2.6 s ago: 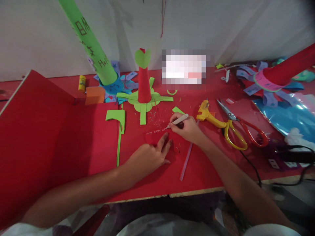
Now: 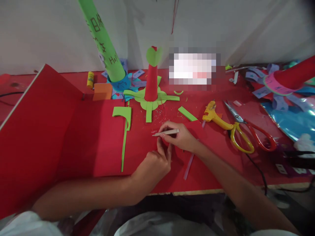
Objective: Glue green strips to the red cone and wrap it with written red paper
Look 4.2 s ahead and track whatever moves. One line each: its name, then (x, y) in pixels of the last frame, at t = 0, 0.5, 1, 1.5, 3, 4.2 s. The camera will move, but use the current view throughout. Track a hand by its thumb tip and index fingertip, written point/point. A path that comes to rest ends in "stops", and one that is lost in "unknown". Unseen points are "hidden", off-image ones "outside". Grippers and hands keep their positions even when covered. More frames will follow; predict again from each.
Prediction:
white pen: (167, 132) (167, 132) (169, 131) (170, 131) (172, 130) (176, 130)
right hand: (161, 136)/(160, 134) (161, 135)/(161, 134) (163, 134)/(163, 133) (163, 133)/(164, 133) (165, 131)/(166, 132) (167, 133)/(168, 132)

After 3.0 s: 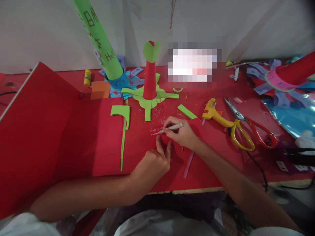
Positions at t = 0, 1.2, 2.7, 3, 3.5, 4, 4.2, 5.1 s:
white pen: (171, 128) (175, 128) (177, 127) (179, 126) (179, 126) (179, 125) (182, 125) (184, 125)
right hand: (164, 129)/(165, 130) (166, 131)/(167, 131) (167, 130)/(169, 130) (169, 129)/(171, 129) (169, 129)/(171, 129) (170, 128)/(172, 129) (172, 127)/(174, 128) (174, 126)/(176, 128)

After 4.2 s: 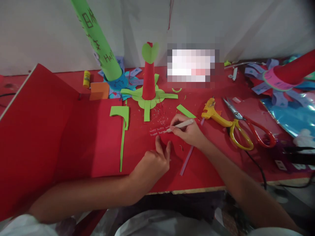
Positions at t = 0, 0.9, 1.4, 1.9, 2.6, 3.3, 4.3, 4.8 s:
white pen: (181, 125) (184, 125) (187, 122) (183, 125) (183, 125) (184, 123) stops
left hand: (159, 156)/(170, 143) (163, 157)/(170, 143) (163, 152)/(174, 143) stops
right hand: (171, 127)/(174, 128) (173, 127)/(175, 128) (176, 122)/(178, 125) (174, 127)/(175, 129) (173, 127)/(175, 129) (174, 125)/(177, 127) (175, 125)/(179, 127) (176, 124)/(180, 127)

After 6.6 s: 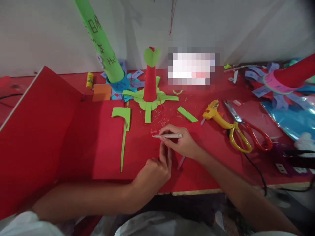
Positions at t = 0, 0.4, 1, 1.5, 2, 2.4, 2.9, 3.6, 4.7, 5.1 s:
white pen: (168, 136) (168, 137) (168, 137) (167, 138) (169, 137) (170, 136) (171, 135) (172, 134) (176, 133) (176, 134)
left hand: (160, 163)/(169, 150) (159, 162)/(165, 150) (161, 160)/(163, 151) (161, 160)/(163, 152) (160, 161)/(162, 153) (162, 160)/(163, 151) stops
right hand: (161, 138)/(160, 138) (161, 139)/(161, 139) (160, 141)/(163, 140) (161, 141)/(163, 140) (162, 140)/(164, 140) (163, 138)/(165, 138) (164, 138)/(166, 137) (165, 136)/(167, 136) (167, 135)/(171, 136) (166, 136)/(170, 136)

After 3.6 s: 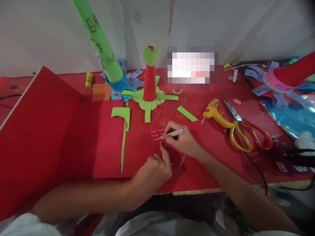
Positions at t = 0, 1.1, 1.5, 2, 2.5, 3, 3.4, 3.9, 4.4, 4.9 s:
white pen: (172, 134) (176, 133) (176, 133) (177, 132) (178, 131) (180, 129) (179, 130) (181, 129) (187, 124) (184, 129)
translucent hot glue stick: (191, 144) (191, 141) (192, 141) (192, 141) (192, 141) (192, 141) (192, 141) (192, 141) (192, 141) (190, 137)
left hand: (163, 160)/(163, 149) (159, 160)/(164, 148) (159, 160)/(164, 149) (159, 160)/(164, 149) (159, 160)/(164, 148) (162, 159)/(166, 150) (163, 158)/(166, 152) (163, 157)/(167, 151) (164, 156)/(168, 151) (164, 153)/(175, 146)
right hand: (165, 136)/(167, 136) (167, 134)/(171, 135) (166, 135)/(170, 136) (168, 133)/(173, 135) (170, 131)/(174, 134) (171, 131)/(175, 134) (171, 131)/(175, 133) (173, 130)/(176, 133) (178, 124)/(182, 128) (175, 129)/(178, 132)

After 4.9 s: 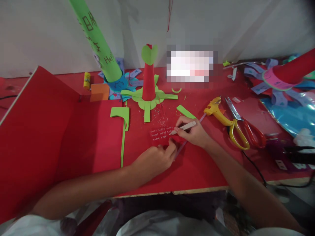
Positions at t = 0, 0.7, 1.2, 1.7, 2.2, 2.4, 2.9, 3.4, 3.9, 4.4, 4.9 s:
white pen: (183, 128) (184, 127) (186, 126) (187, 126) (186, 126) (187, 126) (187, 126) (189, 123) (171, 133) (172, 138) (169, 139)
left hand: (164, 153)/(175, 146) (163, 153)/(174, 145) (164, 153)/(174, 146) (163, 153)/(174, 145) (164, 154)/(174, 146) (163, 153)/(173, 146) (164, 153)/(174, 145) (164, 156)/(172, 145) (159, 160)/(164, 150) stops
right hand: (174, 129)/(178, 131) (175, 128)/(179, 131) (177, 127)/(181, 130) (178, 128)/(182, 130) (178, 128)/(181, 130) (178, 127)/(182, 131) (178, 127)/(182, 130) (178, 122)/(182, 128) (162, 135)/(160, 136) (162, 141)/(164, 141) (162, 141)/(158, 140)

